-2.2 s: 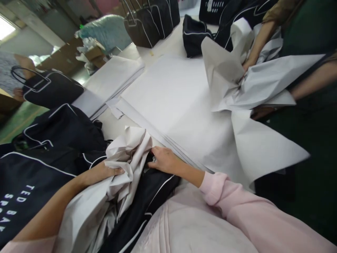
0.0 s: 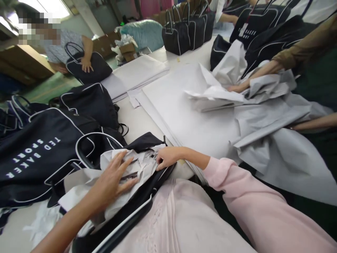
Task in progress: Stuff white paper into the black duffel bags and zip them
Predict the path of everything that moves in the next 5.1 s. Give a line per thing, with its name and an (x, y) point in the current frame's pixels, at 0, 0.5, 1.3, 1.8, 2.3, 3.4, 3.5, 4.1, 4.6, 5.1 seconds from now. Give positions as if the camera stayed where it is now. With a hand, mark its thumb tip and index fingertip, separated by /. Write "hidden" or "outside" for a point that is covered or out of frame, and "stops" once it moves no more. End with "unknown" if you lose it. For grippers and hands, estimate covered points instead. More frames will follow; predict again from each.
black duffel bag with white piping: (124, 200) (120, 197) (126, 185) (123, 208) (119, 201) (122, 198) (124, 192) (122, 197) (129, 202) (133, 200)
crumpled white paper: (111, 184) (110, 174) (118, 190) (113, 194) (99, 195) (105, 192) (108, 183) (105, 187) (113, 191) (114, 201)
left hand: (135, 177)/(135, 159) (138, 170)/(138, 157) (82, 184)/(83, 179) (107, 166)/(112, 158) (99, 171)/(101, 163) (163, 171)/(165, 167) (160, 161)/(162, 163) (145, 172)/(150, 172) (153, 185)/(153, 180) (161, 170)/(163, 173)
right hand: (159, 171)/(162, 168) (145, 181)/(151, 173) (119, 187)/(113, 194) (120, 184)/(118, 185) (125, 165)/(120, 161) (151, 163)/(154, 162) (154, 159)/(155, 158) (157, 162)/(154, 162) (164, 167)/(161, 164) (162, 163)/(160, 161)

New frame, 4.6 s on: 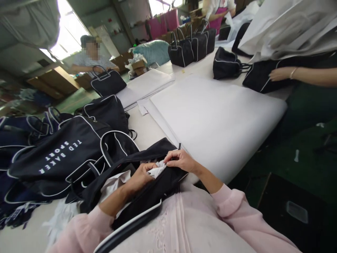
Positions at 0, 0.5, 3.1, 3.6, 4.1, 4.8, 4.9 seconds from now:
black duffel bag with white piping: (134, 193) (138, 192) (125, 181) (130, 178) (144, 183) (128, 190) (127, 189)
crumpled white paper: (121, 183) (119, 192) hidden hidden (159, 168) (152, 168) (157, 165)
left hand: (156, 180)/(156, 176) (163, 167)/(165, 170) unknown
right hand: (166, 164)/(164, 162) (164, 160)/(162, 159) (168, 151)/(161, 154) (166, 155)/(160, 155) (167, 154)/(165, 151) (115, 195)/(107, 198) (118, 196)/(112, 200)

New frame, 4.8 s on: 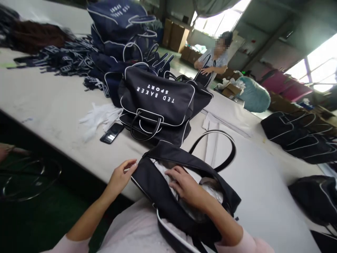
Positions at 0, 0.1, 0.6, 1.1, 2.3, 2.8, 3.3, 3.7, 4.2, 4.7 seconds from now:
black duffel bag with white piping: (182, 197) (180, 193) (175, 187) (183, 180) (202, 191) (200, 189) (199, 186) (199, 187) (191, 183) (193, 184)
crumpled white paper: (184, 184) (188, 186) (187, 187) (194, 187) (176, 165) stops
left hand: (138, 164)/(138, 161) (138, 162)/(139, 159) (147, 148)/(147, 148) (201, 204)/(213, 195) (233, 199)/(238, 197) (232, 201)/(230, 203) (232, 200)/(229, 202) (226, 194)/(224, 198) (230, 197)/(228, 202) (225, 196)/(226, 203)
right hand: (172, 185)/(164, 176) (165, 181)/(159, 177) (173, 174)/(168, 170) (235, 221)/(236, 217) (231, 212)/(241, 213) (237, 212)/(236, 199) (241, 223)/(242, 224) (247, 222)/(246, 223) (244, 227)/(239, 222) (242, 217)/(240, 226)

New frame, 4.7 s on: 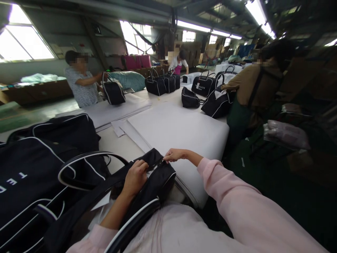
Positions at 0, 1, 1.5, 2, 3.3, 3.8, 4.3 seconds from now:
black duffel bag with white piping: (118, 200) (120, 204) (122, 195) (122, 195) (110, 222) (134, 182) (114, 210)
left hand: (144, 168)/(149, 169) (144, 172)/(148, 177) (159, 170)/(166, 164) unknown
right hand: (163, 160)/(169, 163) (161, 162)/(166, 166) (167, 157)/(170, 164) (163, 158)/(167, 164) (101, 214)/(115, 211) (110, 209)/(117, 201) (127, 198)/(126, 186)

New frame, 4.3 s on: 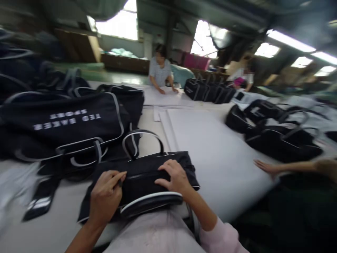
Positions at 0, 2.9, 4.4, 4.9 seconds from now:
black duffel bag with white piping: (142, 184) (139, 176) (117, 188) (139, 201)
left hand: (119, 179)/(123, 176) (92, 178)/(102, 171) unknown
right hand: (155, 182)/(158, 171) (175, 148)/(172, 136) (176, 138)/(175, 144) (183, 164)/(185, 162)

